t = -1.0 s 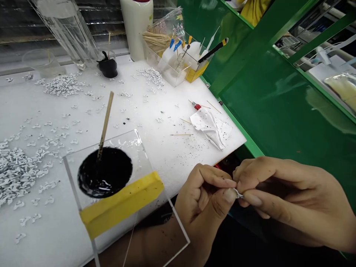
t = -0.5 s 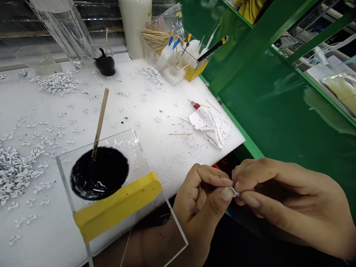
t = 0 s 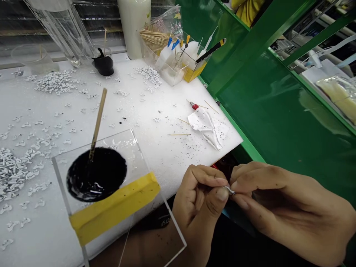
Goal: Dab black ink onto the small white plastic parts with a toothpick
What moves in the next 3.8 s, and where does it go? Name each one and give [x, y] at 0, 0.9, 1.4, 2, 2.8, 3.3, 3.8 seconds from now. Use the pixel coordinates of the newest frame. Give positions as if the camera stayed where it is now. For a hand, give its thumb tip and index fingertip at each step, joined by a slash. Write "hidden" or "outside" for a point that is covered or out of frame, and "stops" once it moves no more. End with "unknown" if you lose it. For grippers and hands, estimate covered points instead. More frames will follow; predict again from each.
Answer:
small white plastic part: [230, 191] [226, 192] [229, 195] stops
left hand: [224, 187]/[221, 189] [223, 191]/[219, 193] [222, 190]/[223, 193] [224, 190]/[225, 195] [225, 193]/[219, 197] [224, 193]/[222, 200] [223, 191]/[223, 197]
right hand: [226, 192]/[235, 196] [226, 189]/[232, 201] [231, 190]/[235, 199] [238, 212]/[234, 200] [232, 200]/[235, 203] [250, 221]/[233, 192] [230, 192]/[235, 201]

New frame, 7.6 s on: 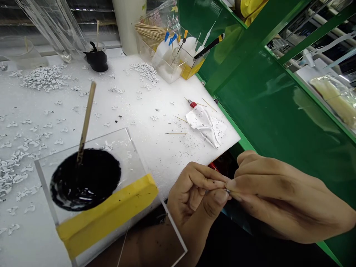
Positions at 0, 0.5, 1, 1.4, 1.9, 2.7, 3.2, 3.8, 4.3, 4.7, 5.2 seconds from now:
small white plastic part: [228, 191] [229, 193] [228, 192] [229, 192] [229, 194] [227, 188] [225, 189] [229, 190] [230, 196] stops
left hand: [226, 188]/[219, 196] [228, 189]/[219, 196] [228, 189]/[217, 194] [232, 188]/[218, 194] [229, 188]/[226, 195] [227, 187]/[224, 191] [225, 185]/[221, 190] [229, 189]/[229, 196] [225, 196]/[227, 198] [223, 196]/[234, 198] [224, 197]/[230, 197]

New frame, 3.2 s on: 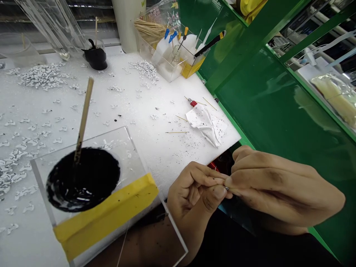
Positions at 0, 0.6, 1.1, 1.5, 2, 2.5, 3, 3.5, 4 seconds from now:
small white plastic part: [226, 188] [230, 190] [231, 195] [231, 196] [232, 197] [229, 194] [226, 194] stops
left hand: [226, 185]/[222, 190] [230, 189]/[230, 195] [226, 196]/[228, 198] [225, 195]/[236, 198] [225, 197]/[231, 197] [225, 194]/[227, 195] [220, 190]/[223, 191] stops
right hand: [239, 189]/[222, 191] [229, 189]/[229, 184] [239, 200]/[237, 197] [231, 199]/[233, 197] [232, 197]/[234, 197] [232, 192]/[234, 194] [230, 199]/[229, 194] stops

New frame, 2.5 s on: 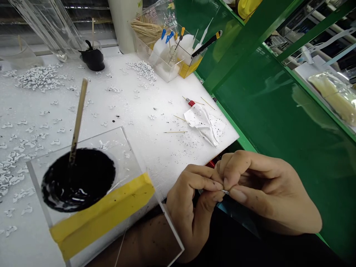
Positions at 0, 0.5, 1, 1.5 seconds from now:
right hand: [228, 190]/[230, 192] [226, 197]/[226, 192] stops

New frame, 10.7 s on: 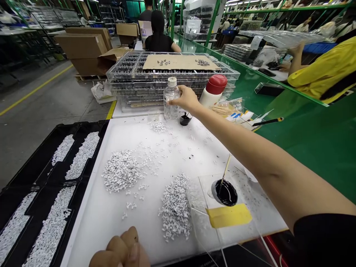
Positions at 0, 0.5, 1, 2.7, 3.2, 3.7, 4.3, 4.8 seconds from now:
ink-stained wooden stick: [225, 171] [225, 171] [225, 171] hidden [238, 188] [235, 188] [229, 186] [248, 198]
right hand: [169, 96]/[172, 91] [183, 94]/[185, 85] [269, 178]/[218, 152] unknown

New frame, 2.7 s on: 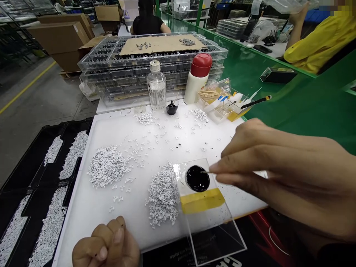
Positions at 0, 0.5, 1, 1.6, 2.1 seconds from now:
ink-stained wooden stick: hidden [211, 172] [209, 172] [203, 171] [219, 181]

